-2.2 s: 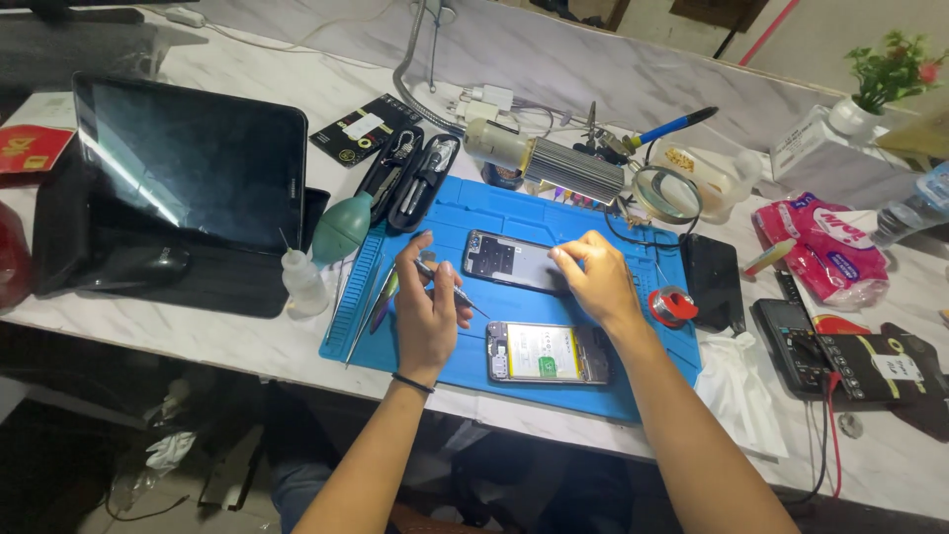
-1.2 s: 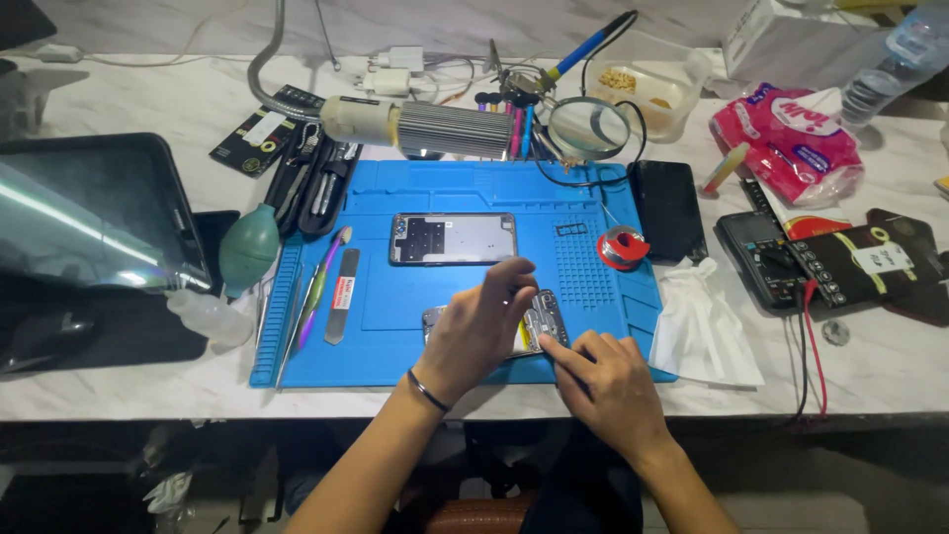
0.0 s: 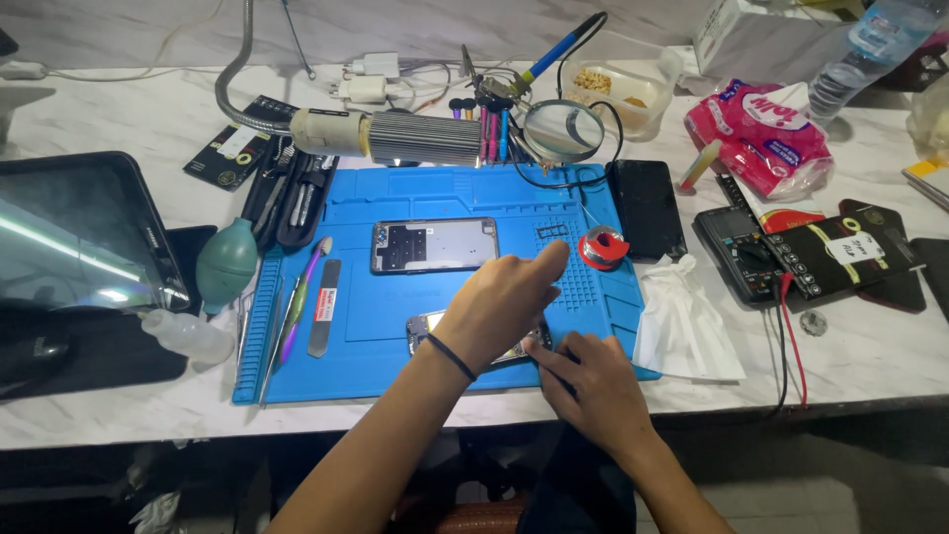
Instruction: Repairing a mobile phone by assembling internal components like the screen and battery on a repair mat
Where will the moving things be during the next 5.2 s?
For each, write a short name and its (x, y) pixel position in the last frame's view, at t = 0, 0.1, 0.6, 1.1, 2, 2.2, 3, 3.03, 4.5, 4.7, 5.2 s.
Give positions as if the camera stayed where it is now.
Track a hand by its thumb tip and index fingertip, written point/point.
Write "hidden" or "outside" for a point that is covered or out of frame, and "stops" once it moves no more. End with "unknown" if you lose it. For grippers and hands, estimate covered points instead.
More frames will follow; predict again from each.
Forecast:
opened phone with exposed battery: (463, 334) (470, 336) (471, 338) (470, 336) (467, 337) (465, 335) (464, 333) (464, 334) (495, 334) stops
left hand: (547, 290)/(546, 274) (557, 277)/(533, 260) (570, 279)/(546, 260) (564, 271)/(539, 254) (568, 292)/(544, 260) (564, 291)/(550, 258) (569, 303)/(552, 260) (567, 300)/(551, 259) (514, 290)/(514, 272) (514, 299)/(516, 278) (518, 287)/(516, 271)
right hand: (545, 369)/(526, 343) (544, 370)/(525, 342) (545, 357)/(529, 334) (546, 359)/(525, 333) (544, 359)/(532, 339) (544, 358)/(533, 342) (546, 357)/(541, 350) (546, 358)/(540, 348) (548, 359)/(530, 339) (550, 359)/(530, 340) (554, 357)/(545, 354)

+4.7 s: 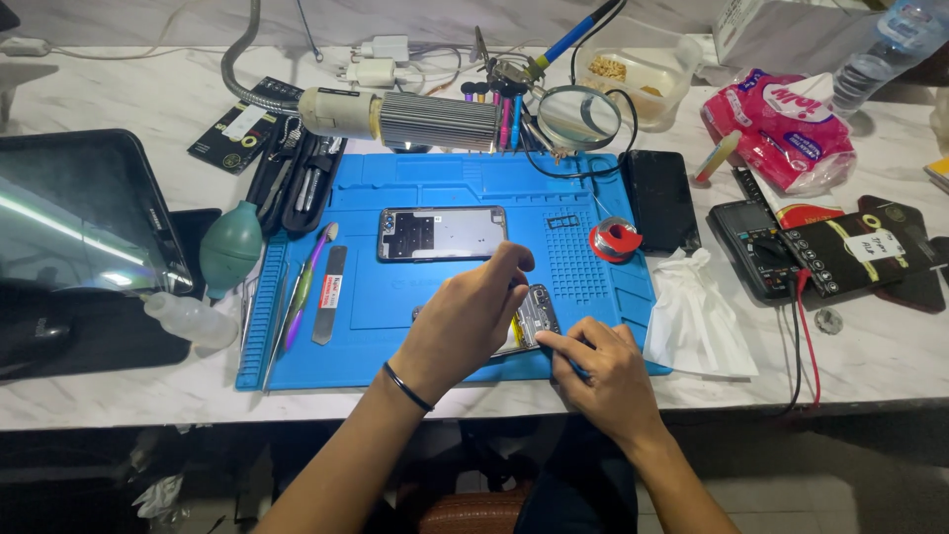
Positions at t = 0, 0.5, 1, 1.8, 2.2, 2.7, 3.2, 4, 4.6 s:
opened phone with exposed battery: (504, 326) (504, 326) (488, 326) (476, 325) (479, 326) (478, 325) (473, 325) stops
left hand: (522, 291)/(526, 269) (527, 279)/(526, 262) (545, 294)/(549, 267) (571, 317)/(583, 293) (571, 313)/(583, 291) (576, 315)/(587, 292) (586, 313)/(580, 288) (595, 325)/(577, 291) (585, 327)/(572, 286)
right hand: (557, 352)/(537, 333) (561, 351)/(552, 348) (599, 336)/(580, 344) (568, 378)/(540, 361) (562, 377)/(540, 362) (563, 376)/(544, 364) (564, 375)/(557, 382) (557, 377)/(572, 391) (556, 378)/(571, 390)

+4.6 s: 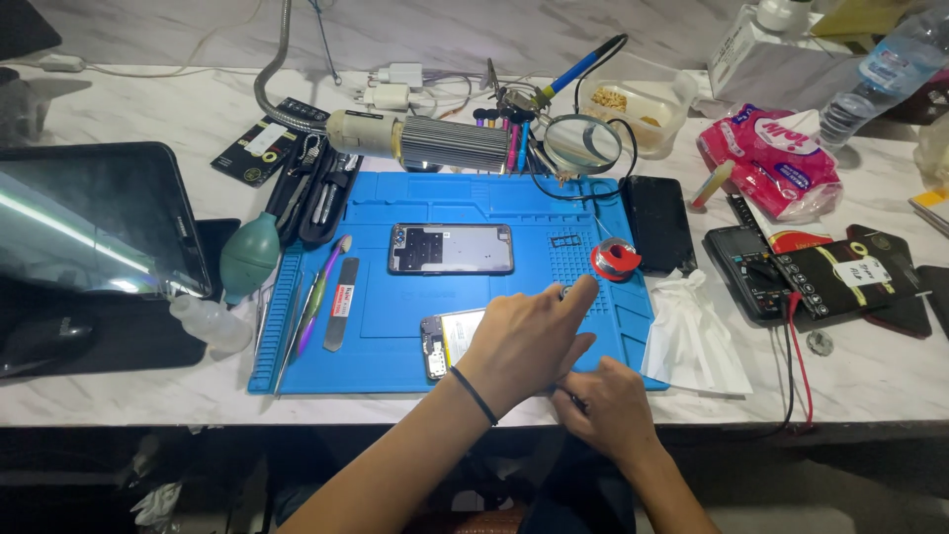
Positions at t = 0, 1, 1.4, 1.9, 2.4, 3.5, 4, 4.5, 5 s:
silver precision screwdriver: hidden (422, 268) (366, 307) (353, 329) stops
metal tweezers: (292, 337) (292, 337) (292, 337) (299, 316) (291, 322) (555, 420) (556, 421) (552, 439) (530, 430)
crumpled white tissue: (692, 335) (692, 335) (692, 335) (692, 335) (692, 335) (611, 342) (725, 316) (578, 377) (780, 310)
left hand: (589, 340)/(578, 300) (432, 295)/(421, 256) (371, 306)/(349, 276) (301, 346)/(286, 326) (274, 358)/(269, 345) (557, 435)/(534, 431) (548, 441)/(540, 475) (555, 445)/(535, 467) (525, 445)/(507, 473)
right hand: (560, 390)/(574, 403) (567, 384)/(541, 360) (566, 384)/(541, 359) (570, 384)/(542, 361) (647, 357)/(637, 327) (621, 358)/(629, 324) (751, 323)/(750, 305) (596, 378)/(577, 377) (805, 306)/(794, 312)

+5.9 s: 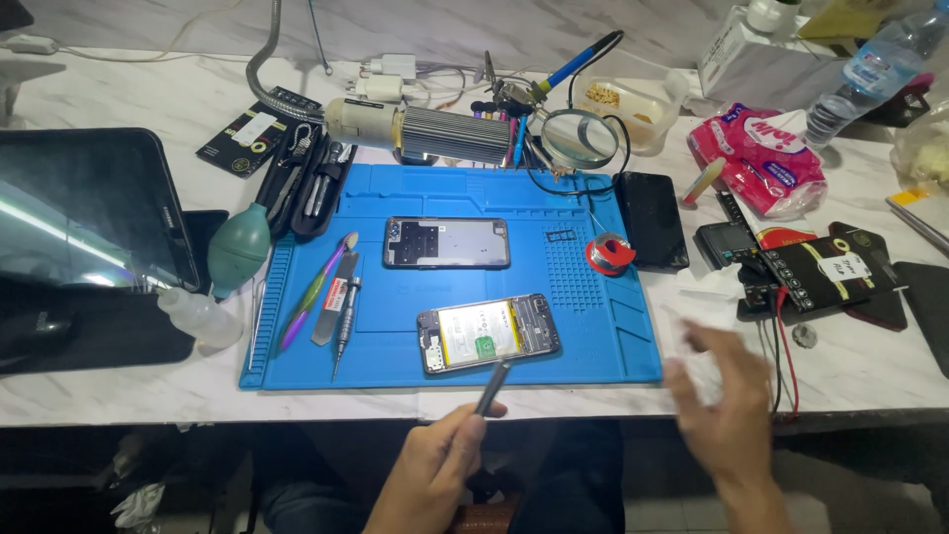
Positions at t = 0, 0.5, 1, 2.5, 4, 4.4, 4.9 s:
metal tweezers: (489, 393) (537, 421) (476, 430) (530, 335) (556, 333) (549, 345) (552, 342)
crumpled white tissue: (715, 319) (764, 321) stops
left hand: (476, 419)/(507, 419) (520, 479)/(531, 405) (503, 432)/(508, 398) (542, 353)/(541, 334) (564, 349)/(559, 337) (552, 357)/(553, 344) (553, 357)/(556, 338)
right hand: (670, 364)/(682, 327) (575, 391)/(521, 389) (534, 399)/(488, 379) (533, 414)/(543, 342) (532, 414)/(549, 370) (533, 410)/(545, 359) (533, 411)/(544, 355)

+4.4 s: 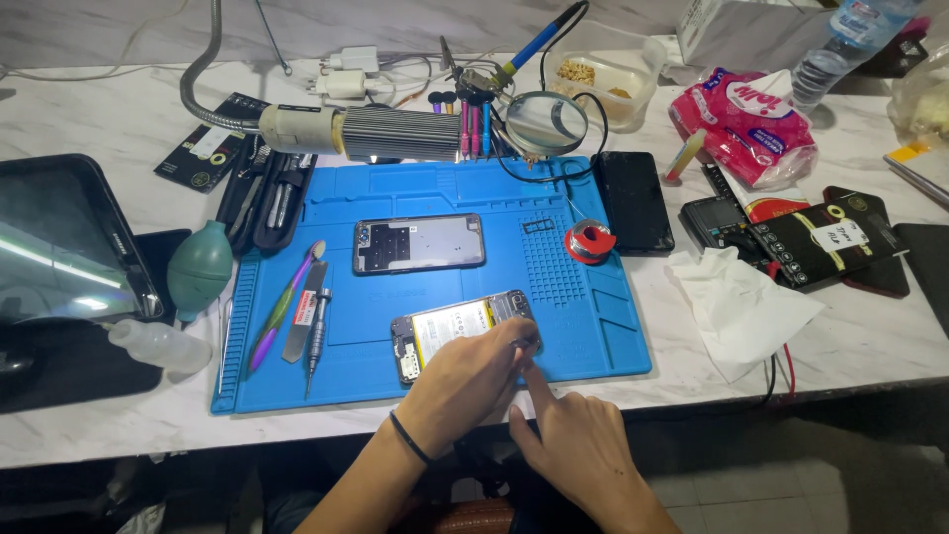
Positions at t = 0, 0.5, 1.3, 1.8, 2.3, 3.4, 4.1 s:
metal tweezers: (522, 343) (525, 339) (534, 321) (524, 339) (516, 323) (519, 305) (514, 310)
left hand: (525, 355)/(526, 341) (526, 355)/(529, 335) (538, 345)/(531, 330) (529, 354)/(529, 336) (528, 339)/(523, 320) (524, 325)/(517, 314) (522, 328)/(516, 311)
right hand: (514, 409)/(525, 354) (514, 409)/(524, 350) (514, 411)/(530, 366) (517, 411)/(525, 357) (509, 396)/(518, 347) (512, 387)/(517, 339) (512, 388)/(517, 337)

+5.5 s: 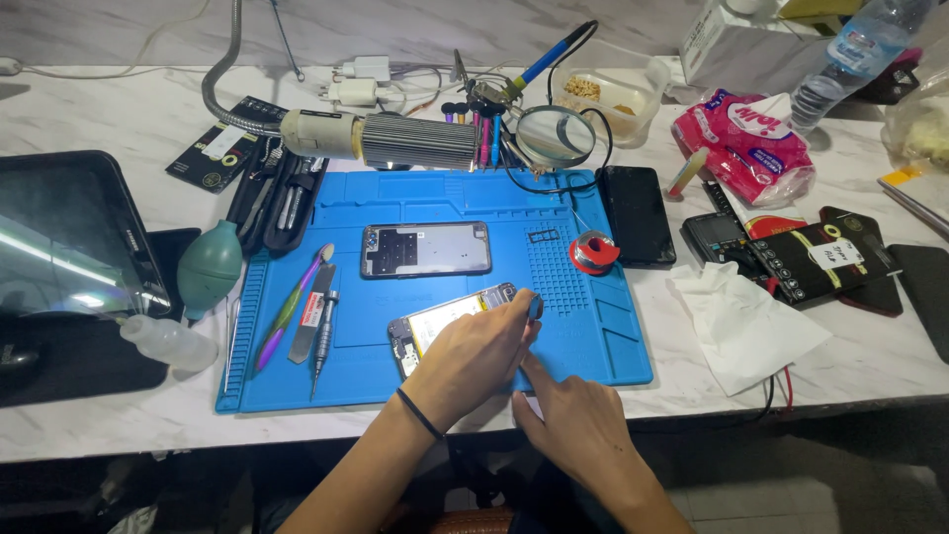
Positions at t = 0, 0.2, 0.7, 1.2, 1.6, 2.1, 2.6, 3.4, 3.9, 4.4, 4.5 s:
metal tweezers: (534, 310) (536, 311) (536, 311) (544, 308) (540, 318) (519, 331) (532, 318) (529, 316) (515, 319) (528, 311) (528, 311)

